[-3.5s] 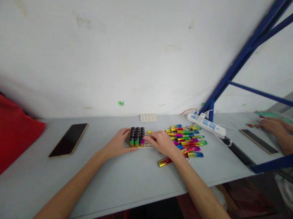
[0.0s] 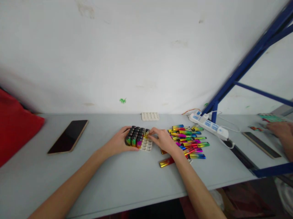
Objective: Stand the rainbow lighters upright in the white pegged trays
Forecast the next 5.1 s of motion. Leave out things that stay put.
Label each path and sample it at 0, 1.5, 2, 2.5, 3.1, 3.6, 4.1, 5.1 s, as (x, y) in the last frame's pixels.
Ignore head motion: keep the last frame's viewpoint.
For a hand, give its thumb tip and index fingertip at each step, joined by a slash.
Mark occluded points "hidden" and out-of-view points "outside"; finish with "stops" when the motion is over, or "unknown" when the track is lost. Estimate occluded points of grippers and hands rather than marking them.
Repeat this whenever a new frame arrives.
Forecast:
magenta rainbow lighter: hidden (156, 127) (156, 132) (153, 130) (149, 134) stops
right hand: (147, 136)/(147, 136) (148, 125)/(151, 132) (147, 129)/(155, 138) (149, 129)/(151, 135) (145, 136)/(147, 138) (146, 136)/(152, 140) (180, 152)/(176, 149) (175, 133)/(173, 134)

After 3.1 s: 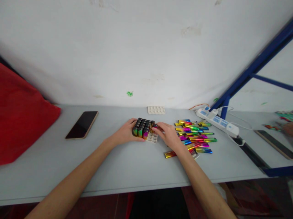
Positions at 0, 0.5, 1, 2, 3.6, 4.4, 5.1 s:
silver-gold lighter: hidden hidden hidden (189, 128) (163, 124) (153, 129) (151, 128)
right hand: (150, 129)/(153, 131) (151, 129)/(157, 133) (185, 146)/(181, 142) (181, 126)/(179, 128) (162, 114)/(162, 128) (151, 127)/(153, 129) (163, 119)/(164, 124)

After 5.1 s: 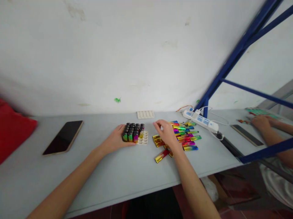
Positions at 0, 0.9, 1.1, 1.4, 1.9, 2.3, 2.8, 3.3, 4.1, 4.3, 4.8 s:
green rainbow lighter: hidden (181, 128) (182, 128) (166, 116) (153, 124) (155, 128) (149, 135) (143, 136) stops
right hand: (152, 123)/(153, 128) (179, 132)/(178, 129) (178, 127)/(179, 127) (163, 115)/(164, 116) (149, 121)/(150, 130) (148, 125)/(154, 134) (142, 132)/(148, 139) (140, 138)/(143, 139) (166, 127)/(165, 126) (169, 136)/(166, 133) (162, 135)/(160, 135)

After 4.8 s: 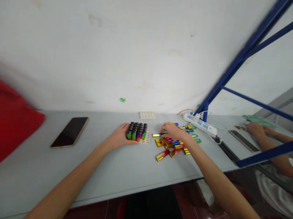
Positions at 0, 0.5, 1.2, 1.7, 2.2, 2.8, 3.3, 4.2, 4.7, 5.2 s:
blue rainbow lighter: (159, 134) (158, 123) (156, 127) (149, 129) (145, 134) (142, 133) (139, 137) stops
red rainbow lighter: hidden hidden (175, 125) (175, 125) (175, 125) (174, 122) (174, 120) (158, 125) (155, 123) (149, 128)
right hand: (163, 136)/(161, 136) (158, 116)/(157, 120) (148, 123)/(154, 133) (145, 128)/(150, 135) (142, 135)/(144, 137) (166, 120)/(166, 125) (169, 120)/(172, 122) (149, 121)/(154, 131) (149, 123)/(150, 128) (146, 129)/(149, 131)

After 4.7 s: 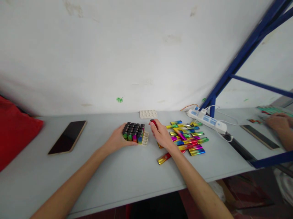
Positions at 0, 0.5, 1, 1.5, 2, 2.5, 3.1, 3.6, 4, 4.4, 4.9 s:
white pegged tray with lighters: (136, 137) (137, 138) (135, 136) (134, 136) (135, 136) (142, 132) (141, 132) (139, 136) stops
magenta rainbow lighter: (135, 137) (135, 138) (132, 136) (131, 136) (134, 137) (141, 133) (140, 133) (137, 137) stops
blue rainbow lighter: (140, 139) (140, 138) (138, 137) (136, 136) (139, 137) (146, 134) (145, 134) (142, 137) stops
red rainbow lighter: (154, 123) (149, 129) (147, 129) (146, 128) (146, 127) (150, 124) (150, 124) (149, 127) hidden hidden hidden
magenta rainbow lighter: (180, 134) (180, 134) (180, 134) (181, 133) (170, 121) (160, 117) (158, 119) (153, 128) (149, 129) stops
silver-gold lighter: hidden hidden hidden hidden hidden hidden hidden hidden hidden (192, 126) (183, 118)
left hand: (137, 142)/(133, 128) (137, 142)/(132, 128) (135, 141)/(131, 128) (137, 140)/(129, 126) (137, 141)/(130, 127) (143, 139)/(137, 124) (142, 139)/(136, 124) (141, 143)/(134, 127) (139, 141)/(133, 126) stops
right hand: (149, 123)/(150, 129) (146, 129)/(150, 132) (156, 130)/(155, 126) (174, 133)/(172, 133) (164, 120)/(163, 120) (152, 115)/(158, 125) (153, 120)/(155, 126) (148, 130)/(151, 134) (151, 128)/(155, 131) (188, 126)/(184, 124) (182, 117)/(184, 123)

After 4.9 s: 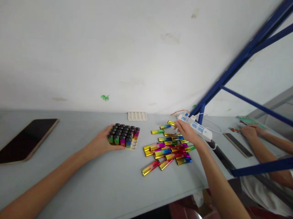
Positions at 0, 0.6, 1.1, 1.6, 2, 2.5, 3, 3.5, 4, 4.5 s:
silver-gold lighter: (173, 124) (152, 127) (151, 131) (149, 132) (148, 131) (137, 138) stops
green rainbow lighter: hidden hidden hidden hidden hidden hidden hidden hidden (173, 132) (168, 124)
right hand: (172, 122)/(173, 128) (150, 118)/(147, 125) (148, 123)/(151, 136) (146, 122)/(149, 137) (147, 122)/(143, 133) (134, 134)/(141, 140) (127, 139)/(141, 144) (183, 127)/(180, 126) (174, 135)/(170, 132) (168, 124)/(168, 127)

